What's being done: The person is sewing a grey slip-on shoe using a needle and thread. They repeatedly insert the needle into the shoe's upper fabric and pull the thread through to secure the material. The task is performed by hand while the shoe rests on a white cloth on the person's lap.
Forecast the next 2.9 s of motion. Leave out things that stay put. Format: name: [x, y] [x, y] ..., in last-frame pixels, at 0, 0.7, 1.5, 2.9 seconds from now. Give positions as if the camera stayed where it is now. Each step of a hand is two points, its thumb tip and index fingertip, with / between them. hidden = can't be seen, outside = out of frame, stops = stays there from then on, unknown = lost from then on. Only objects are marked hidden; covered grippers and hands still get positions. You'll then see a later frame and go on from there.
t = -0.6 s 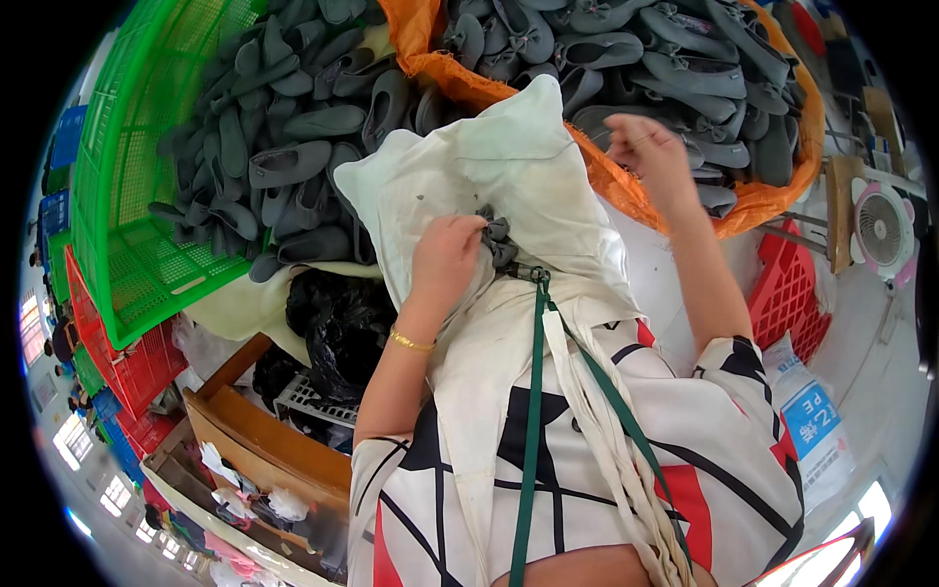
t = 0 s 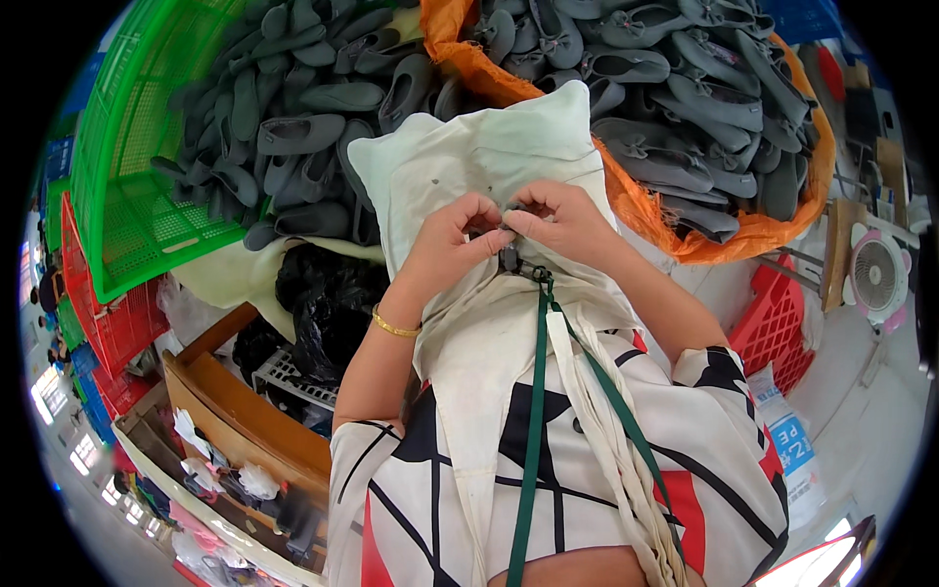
small grey fabric bow: [487, 229] [489, 236] [502, 275] [519, 300]
sewing needle with thread: hidden [515, 207] [498, 265] [510, 290]
left hand: [503, 236]/[495, 223] [476, 249]/[470, 232] [479, 275]/[478, 260] [499, 305]/[501, 289]
right hand: [518, 218]/[515, 209] [528, 215]/[519, 207] [522, 265]/[512, 262] [524, 289]/[522, 292]

